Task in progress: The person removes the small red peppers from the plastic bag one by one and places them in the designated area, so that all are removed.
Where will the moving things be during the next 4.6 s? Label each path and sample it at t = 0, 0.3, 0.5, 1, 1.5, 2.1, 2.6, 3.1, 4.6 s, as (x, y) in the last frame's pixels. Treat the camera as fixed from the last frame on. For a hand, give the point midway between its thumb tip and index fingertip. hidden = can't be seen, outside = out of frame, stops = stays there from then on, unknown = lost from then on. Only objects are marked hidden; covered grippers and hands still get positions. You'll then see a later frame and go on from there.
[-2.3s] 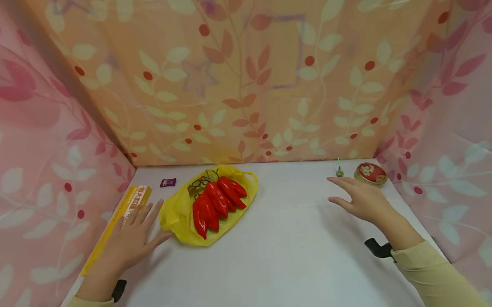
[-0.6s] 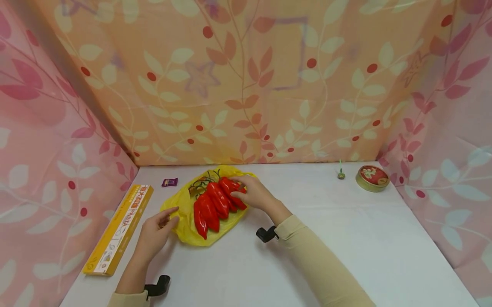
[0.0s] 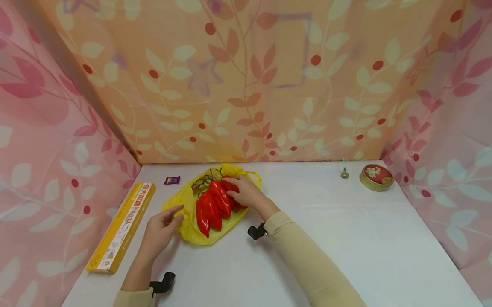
small red pepper: (233, 193) (229, 188) (228, 188) (235, 186) (263, 185) (293, 191) (319, 196) (341, 203) (362, 218)
right hand: (223, 187) (222, 188) (222, 185) (228, 174) (255, 174) (285, 178) (314, 182) (337, 188) (354, 193)

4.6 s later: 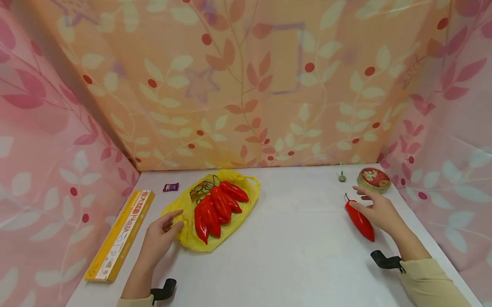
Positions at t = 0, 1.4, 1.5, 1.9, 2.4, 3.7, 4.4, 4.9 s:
small red pepper: (221, 203) (221, 203) (221, 203) (221, 203) (221, 203) (220, 198) (233, 204) (259, 207)
right hand: (351, 196) (261, 190) (256, 191) (235, 191) (221, 193) (217, 195) (230, 198) (255, 196)

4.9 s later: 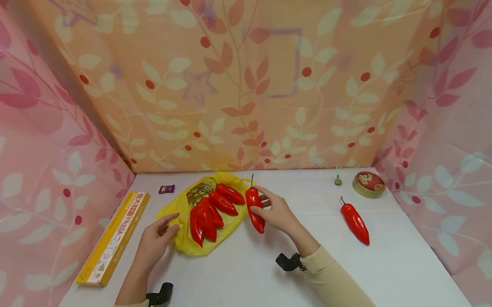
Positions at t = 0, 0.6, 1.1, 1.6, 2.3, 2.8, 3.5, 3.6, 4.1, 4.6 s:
small red pepper: (255, 210) (281, 209) (307, 215) (326, 220) (339, 221) (340, 218) (345, 222) stops
right hand: (251, 199) (280, 198) (305, 204) (324, 210) (338, 215) (339, 215) (325, 207) (321, 206) (293, 203) (267, 198)

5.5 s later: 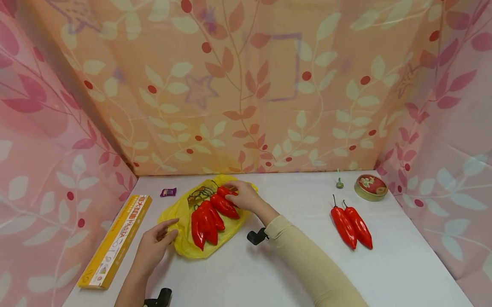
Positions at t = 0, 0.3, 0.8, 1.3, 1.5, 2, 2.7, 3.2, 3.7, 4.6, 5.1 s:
small red pepper: (228, 193) (226, 192) (226, 192) (226, 193) (225, 191) (238, 193) (275, 204) (312, 216) (328, 224) (330, 228) (331, 229)
right hand: (222, 192) (221, 193) (223, 194) (226, 195) (225, 193) (232, 186) (271, 193) (309, 205) (325, 214) (328, 219) (318, 210)

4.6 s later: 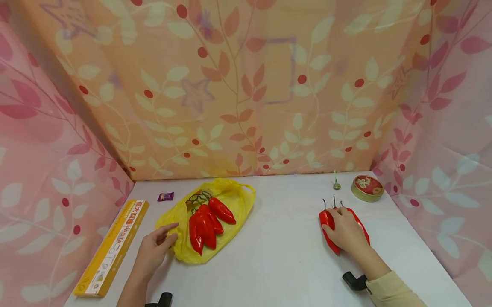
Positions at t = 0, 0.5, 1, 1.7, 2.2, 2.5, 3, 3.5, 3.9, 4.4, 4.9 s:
small red pepper: (221, 211) (221, 211) (221, 211) (221, 211) (221, 211) (221, 211) (221, 211) (219, 208) (218, 205) (224, 203) (245, 206)
right hand: (326, 220) (316, 212) (292, 205) (259, 196) (238, 195) (228, 195) (219, 197) (214, 204) (217, 207) (221, 202) (240, 203)

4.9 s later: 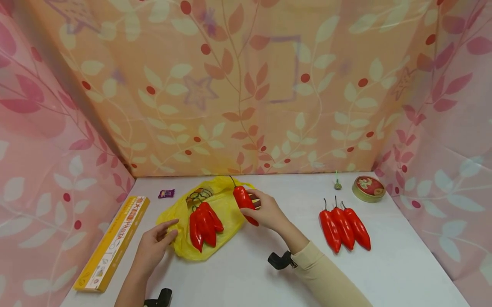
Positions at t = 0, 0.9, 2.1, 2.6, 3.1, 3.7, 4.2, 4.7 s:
small red pepper: (245, 205) (291, 217) (315, 222) stops
right hand: (241, 202) (290, 214) (316, 227) (304, 215) (272, 207) (245, 198) (217, 203) (202, 208)

